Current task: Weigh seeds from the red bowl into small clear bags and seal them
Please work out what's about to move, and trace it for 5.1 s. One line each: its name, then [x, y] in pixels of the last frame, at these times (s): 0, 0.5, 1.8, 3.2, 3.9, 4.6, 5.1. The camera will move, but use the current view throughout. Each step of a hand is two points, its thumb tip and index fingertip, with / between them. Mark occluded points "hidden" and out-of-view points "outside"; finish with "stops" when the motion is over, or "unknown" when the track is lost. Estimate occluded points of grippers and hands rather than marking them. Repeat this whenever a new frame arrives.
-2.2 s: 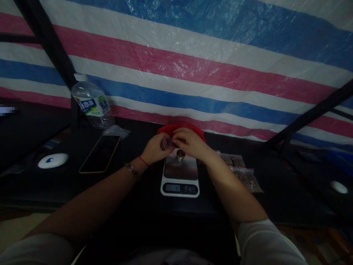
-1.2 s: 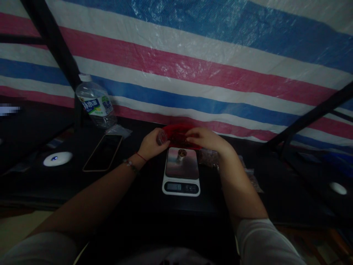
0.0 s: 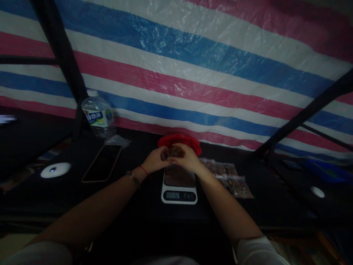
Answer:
small clear zip bag: [165, 154] [164, 153] [184, 138] [183, 137] [185, 137] [186, 139] [186, 142]
tiny clear measuring cup: [174, 152] [171, 153] [179, 165] stops
left hand: [173, 161]/[169, 154] [173, 159]/[170, 152] [186, 144]/[191, 139] [178, 131]/[176, 132] [181, 131]/[177, 133] [183, 134]/[180, 135] [184, 137]/[182, 138]
right hand: [173, 158]/[172, 146] [172, 158]/[169, 148] [191, 131]/[190, 133] [191, 134]/[191, 134] [192, 133]/[191, 134] [191, 135]/[191, 136] [189, 137]/[188, 137]

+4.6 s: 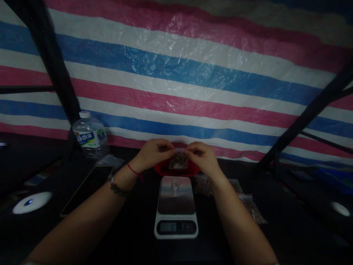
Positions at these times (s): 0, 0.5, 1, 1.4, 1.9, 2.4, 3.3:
small clear zip bag: [179, 158] [179, 162] [182, 164] [210, 197] [212, 213] [220, 217] [220, 217]
left hand: [176, 152]/[174, 153] [178, 155]/[176, 156] [182, 155]/[179, 157] [206, 182]/[204, 184] [211, 198]/[214, 195] [237, 221]/[221, 192] [206, 199]/[203, 178]
right hand: [186, 152]/[185, 154] [183, 154]/[182, 155] [184, 155]/[186, 158] [257, 189]/[250, 192] outside [241, 201]/[240, 183] [223, 208]/[219, 192]

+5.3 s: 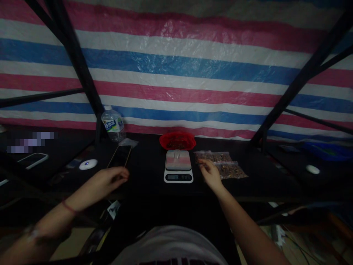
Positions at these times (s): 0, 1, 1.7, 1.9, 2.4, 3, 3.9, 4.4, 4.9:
small clear zip bag: [209, 173] [209, 173] [209, 173] [209, 174] [194, 154] [176, 165] [182, 166] [181, 168] [178, 158]
right hand: [202, 166]/[198, 162] [189, 141]/[187, 142] [203, 144]/[199, 142] [204, 164]/[205, 163] [196, 160]/[189, 147] [185, 171]/[176, 161] [190, 164]/[191, 168] [183, 173]/[179, 169] [193, 156]/[189, 152]

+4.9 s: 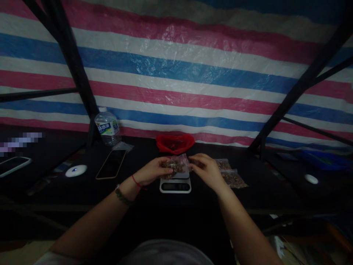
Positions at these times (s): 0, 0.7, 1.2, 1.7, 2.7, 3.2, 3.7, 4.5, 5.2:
small clear zip bag: [176, 166] [176, 139] [176, 138] [178, 130] [170, 168] [162, 161] [145, 164] [141, 165] [141, 165]
small clear zip bag: [199, 163] [199, 163] [199, 163] [199, 163] [199, 163] [199, 163] [198, 162] [185, 164] [179, 177]
left hand: [174, 170]/[175, 165] [173, 141]/[175, 136] [173, 134]/[175, 134] [174, 127]/[175, 125] [163, 160]/[162, 161] [151, 154]/[151, 151] [142, 161]/[145, 161] [177, 166]/[176, 170] [180, 180]/[178, 185]
right hand: [192, 165]/[188, 159] [199, 158]/[195, 157] [196, 159]/[193, 159] [195, 161]/[192, 161] [178, 171]/[178, 173] [186, 165]/[184, 163] [195, 169]/[192, 162] [195, 158]/[192, 156] [172, 186]/[179, 186]

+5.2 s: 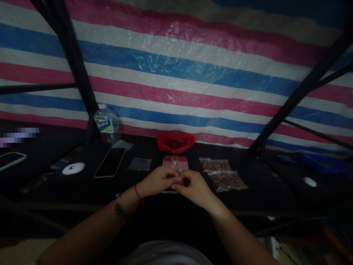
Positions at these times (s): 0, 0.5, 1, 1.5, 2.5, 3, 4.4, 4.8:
small clear zip bag: [181, 177] [180, 180] [180, 177] [181, 184] [179, 137] [179, 138] [172, 140] [178, 138]
left hand: [181, 181]/[179, 186] [181, 181]/[177, 188] [175, 182]/[173, 189] [182, 183]/[177, 187] [173, 138]/[172, 135] [173, 138]/[177, 134] [169, 139]/[169, 136] [172, 138]/[174, 138]
right hand: [173, 187]/[179, 187] [183, 182]/[184, 190] [187, 177]/[186, 181] [183, 184]/[179, 185] [190, 166]/[186, 166] stops

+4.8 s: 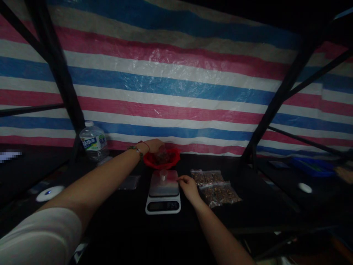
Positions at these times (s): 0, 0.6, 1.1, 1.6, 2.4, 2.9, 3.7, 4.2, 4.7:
small clear zip bag: [162, 152] [163, 148] [155, 149] [125, 179] [121, 183] stops
small clear zip bag: [200, 177] [200, 177] [200, 177] [200, 177] [200, 177] [200, 177] [200, 177] [160, 177] [146, 204]
left hand: [161, 152]/[164, 151] [159, 143]/[162, 141] [151, 147]/[152, 140] [123, 176]/[122, 167] [145, 156]/[148, 155] [152, 152]/[156, 150] [155, 168]/[159, 168] [157, 180]/[160, 186] [159, 191]/[160, 194]

